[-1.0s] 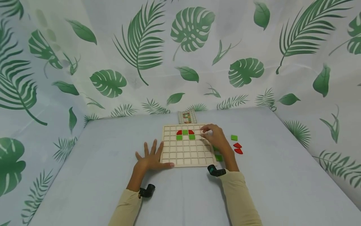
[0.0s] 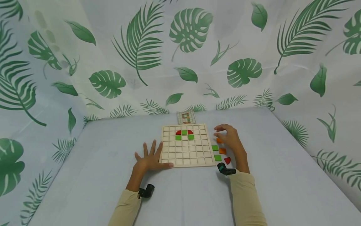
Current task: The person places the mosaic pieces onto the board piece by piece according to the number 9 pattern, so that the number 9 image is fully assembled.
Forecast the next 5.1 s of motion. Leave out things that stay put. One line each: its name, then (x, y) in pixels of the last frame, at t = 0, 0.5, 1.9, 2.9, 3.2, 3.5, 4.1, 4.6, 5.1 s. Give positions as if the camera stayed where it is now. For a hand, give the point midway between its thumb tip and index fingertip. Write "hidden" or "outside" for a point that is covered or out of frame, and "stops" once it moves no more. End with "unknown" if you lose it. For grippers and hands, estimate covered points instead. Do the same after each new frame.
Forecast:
red quarter-circle tile: hidden hidden (236, 145) (234, 143) (234, 142) (234, 141) (233, 140) (230, 139) (223, 137)
right hand: (221, 131) (229, 134) (242, 143) (240, 143) (239, 143) (239, 142) (239, 141) (236, 140) (229, 138)

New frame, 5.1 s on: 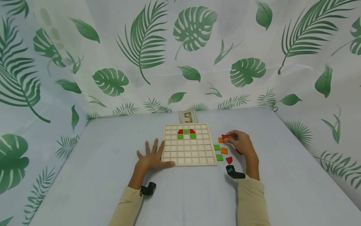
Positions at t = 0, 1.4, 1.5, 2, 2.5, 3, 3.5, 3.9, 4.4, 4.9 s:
red quarter-circle tile: (226, 136) (202, 138) (200, 137) (192, 137) (187, 139) (183, 140) stops
right hand: (231, 138) (207, 138) (206, 138) (198, 138) (193, 140) (189, 141) stops

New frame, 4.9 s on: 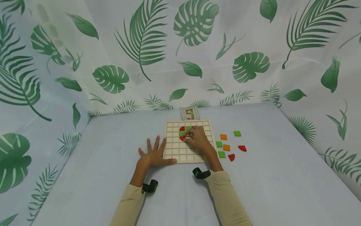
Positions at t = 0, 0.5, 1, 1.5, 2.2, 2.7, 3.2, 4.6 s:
right hand: (190, 138) (191, 138) (193, 136) (198, 134) (214, 132) (227, 131) (238, 130) (244, 134)

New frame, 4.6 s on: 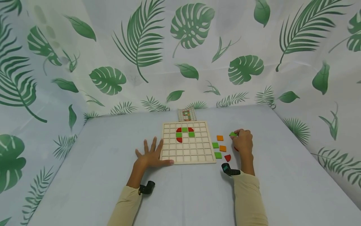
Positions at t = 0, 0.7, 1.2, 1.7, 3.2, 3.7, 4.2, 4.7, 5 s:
green square tile: (233, 134) (232, 133) (225, 132) (216, 131) (193, 137) (190, 137) (187, 138) stops
right hand: (240, 135) (238, 133) (230, 132) (223, 131) (198, 137) (196, 137) (193, 138) stops

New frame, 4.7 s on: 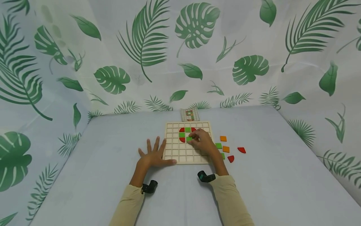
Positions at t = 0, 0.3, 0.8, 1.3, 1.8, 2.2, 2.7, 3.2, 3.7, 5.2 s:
right hand: (195, 139) (194, 139) (194, 139) (194, 139) (195, 139) (195, 138) (196, 137) (199, 135) (206, 134) (228, 138)

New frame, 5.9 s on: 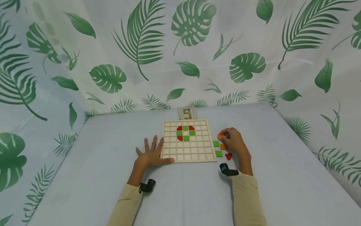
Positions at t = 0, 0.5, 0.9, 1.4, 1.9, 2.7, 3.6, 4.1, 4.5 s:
orange square tile: (221, 136) (220, 135) (219, 134) (217, 132) (212, 134) (201, 134) (194, 137) stops
right hand: (226, 136) (226, 135) (225, 134) (222, 132) (216, 134) (206, 135) (200, 137) stops

